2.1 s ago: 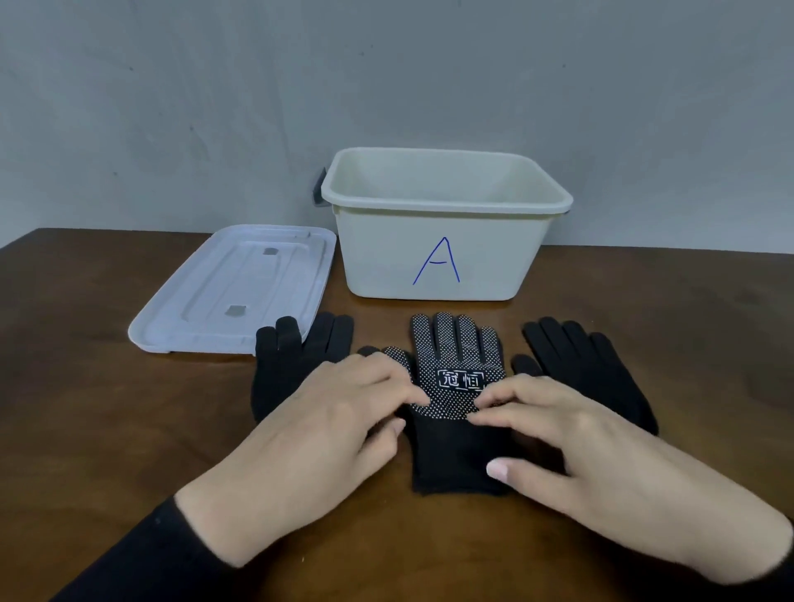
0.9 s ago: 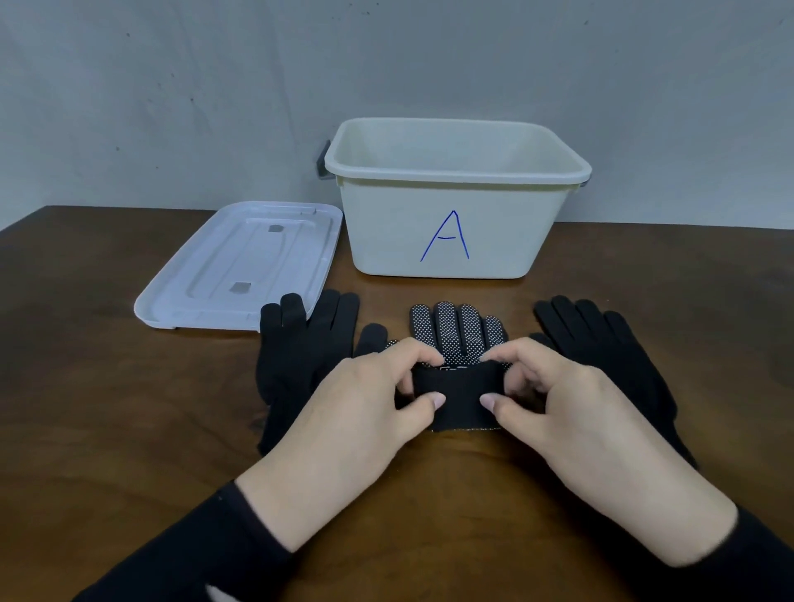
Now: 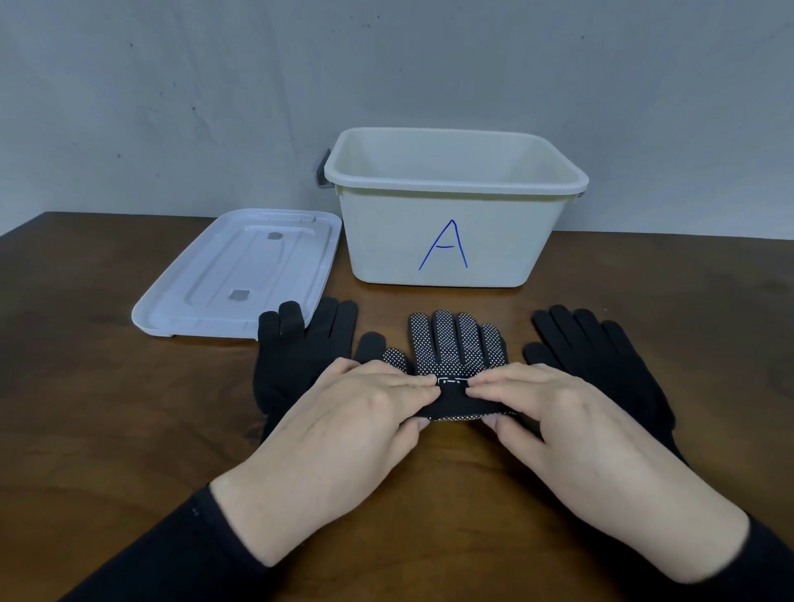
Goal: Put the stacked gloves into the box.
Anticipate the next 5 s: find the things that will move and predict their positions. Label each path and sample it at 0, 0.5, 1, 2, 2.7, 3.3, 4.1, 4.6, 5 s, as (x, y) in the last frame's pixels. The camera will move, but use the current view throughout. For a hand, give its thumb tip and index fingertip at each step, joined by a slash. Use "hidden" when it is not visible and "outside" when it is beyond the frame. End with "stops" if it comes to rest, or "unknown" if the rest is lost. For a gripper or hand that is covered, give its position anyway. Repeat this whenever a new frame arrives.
stacked pair of black dotted gloves: (454, 375) (458, 395) (443, 389) (456, 394) (446, 397) (496, 95) (488, 181) stops
left hand: (429, 418)/(441, 397) (427, 398)/(445, 391) (412, 379)/(417, 351) (428, 381)/(431, 358) (358, 309)/(363, 295) (357, 316)/(365, 297) (357, 319)/(365, 305) (370, 351)/(368, 349) (342, 458)/(334, 429)
right hand: (481, 417)/(453, 388) (488, 402)/(473, 394) (488, 397)/(467, 388) (487, 381)/(469, 376) (460, 386)/(435, 378) (520, 86)/(495, 86) (513, 101)/(504, 113) (637, 486)/(609, 443) (615, 433)/(612, 435)

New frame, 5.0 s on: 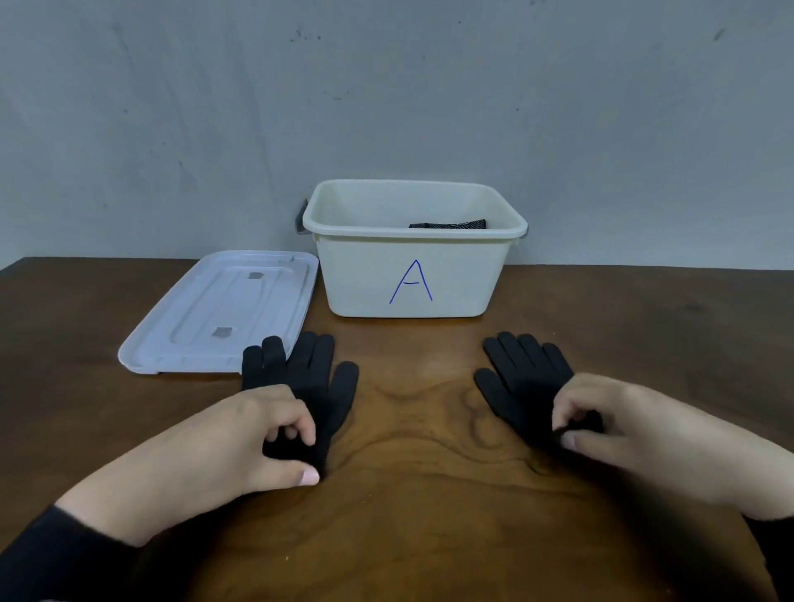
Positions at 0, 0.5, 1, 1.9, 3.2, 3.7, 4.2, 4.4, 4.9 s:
black glove with dotted palm: (304, 391) (289, 392) (283, 394) (407, 365) (410, 404) (414, 409) (414, 405) stops
black glove with dotted palm: (531, 387) (490, 329) (394, 393) (414, 461) (400, 416) (407, 420) (411, 411) stops
left hand: (322, 477)/(315, 451) (312, 475)/(300, 463) (307, 466)/(300, 470) (364, 378)/(409, 372) (350, 403)/(368, 367) (367, 416)/(399, 401) (409, 491)/(423, 422) (407, 452)/(413, 436) (396, 421)/(400, 388)
right hand: (557, 439)/(553, 441) (491, 265)/(490, 280) (382, 471)/(381, 464) (423, 362)/(396, 349) (407, 489)/(392, 453) (439, 510)/(410, 447) (445, 462)/(417, 435) (427, 439)/(433, 451) (429, 427)/(427, 390)

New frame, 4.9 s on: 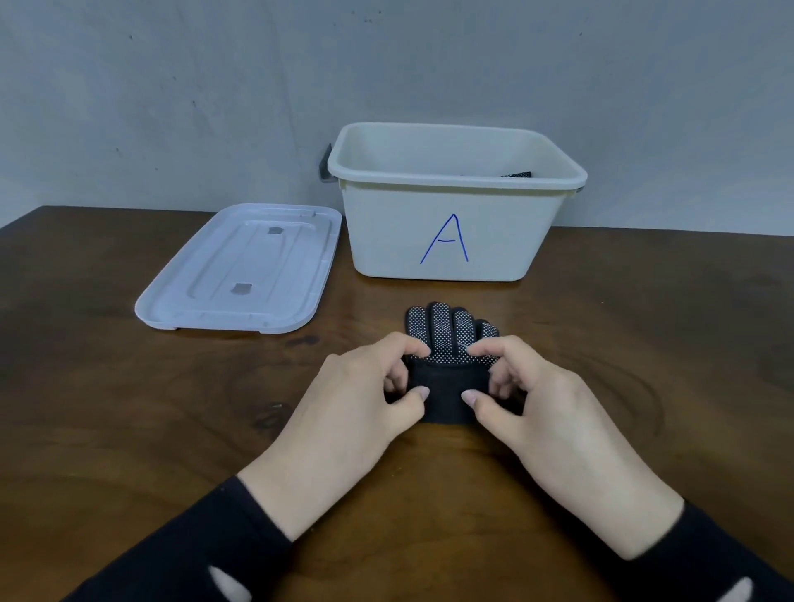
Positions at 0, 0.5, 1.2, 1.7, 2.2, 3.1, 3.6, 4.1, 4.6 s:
black glove with dotted palm: (448, 370) (448, 369) (449, 380) (446, 367) (446, 368) (453, 375) (442, 369) (441, 371) (483, 127)
black glove with dotted palm: (448, 377) (447, 378) (449, 387) (447, 370) (446, 372) (454, 374) (442, 368) (440, 369) (482, 125)
left hand: (429, 391)/(435, 355) (413, 414)/(446, 373) (420, 397)/(438, 393) (414, 363)/(424, 340) (407, 363)/(427, 342) (429, 373)/(440, 359) (422, 348)/(421, 336) (417, 353)/(421, 334) (335, 291)/(331, 282)
right hand: (465, 398)/(465, 359) (478, 426)/(447, 386) (482, 411)/(472, 411) (478, 376)/(473, 349) (479, 369)/(454, 356) (475, 376)/(469, 367) (463, 358)/(451, 329) (451, 365)/(437, 358) (514, 123)/(496, 110)

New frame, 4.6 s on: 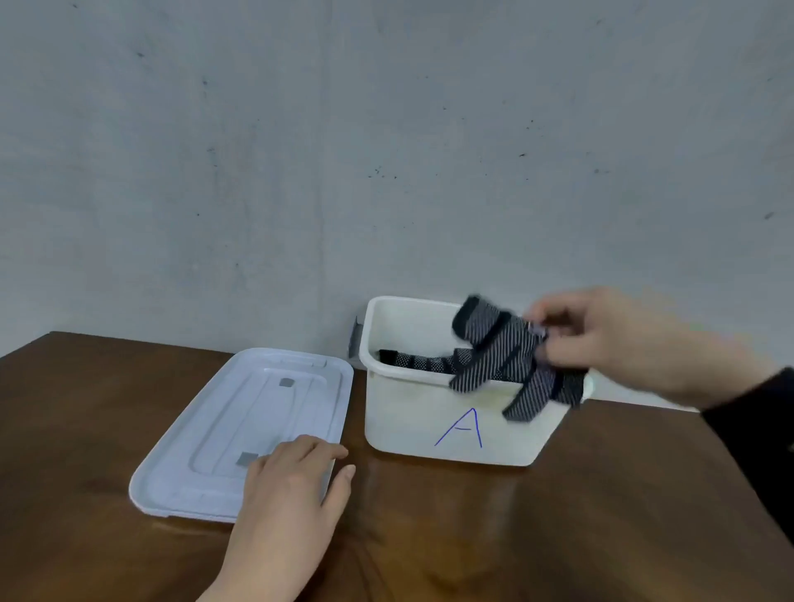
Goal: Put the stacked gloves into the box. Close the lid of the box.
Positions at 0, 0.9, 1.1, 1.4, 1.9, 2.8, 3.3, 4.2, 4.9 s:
black glove with dotted palm: (511, 357) (471, 376) (477, 372) (477, 372) (477, 372) hidden hidden hidden hidden
black glove with dotted palm: (511, 357) (471, 376) (477, 372) (477, 372) (477, 372) hidden hidden hidden hidden
pale plastic box lid: (253, 429) (253, 429) (253, 429) (253, 429) (250, 425) (463, 377) (473, 416) (476, 451) (463, 357)
white plastic box marked A: (462, 391) (462, 391) (462, 391) (464, 389) (489, 468) (507, 583) (507, 583) (511, 601) (477, 435)
left hand: (349, 478)/(346, 467) (360, 476)/(354, 457) (357, 475)/(351, 452) (355, 488)/(343, 450) (277, 516)/(262, 537) (300, 272)/(340, 294) (378, 354)/(371, 363) (384, 469)/(315, 411) (386, 354)/(374, 329)
right hand: (538, 357)/(524, 349) (466, 366)/(470, 366) (466, 338)/(483, 362) (470, 396)/(495, 402) (516, 478)/(562, 502) (688, 409)/(692, 334) (674, 467)/(643, 451) (685, 510)/(675, 461) (592, 383)/(581, 369)

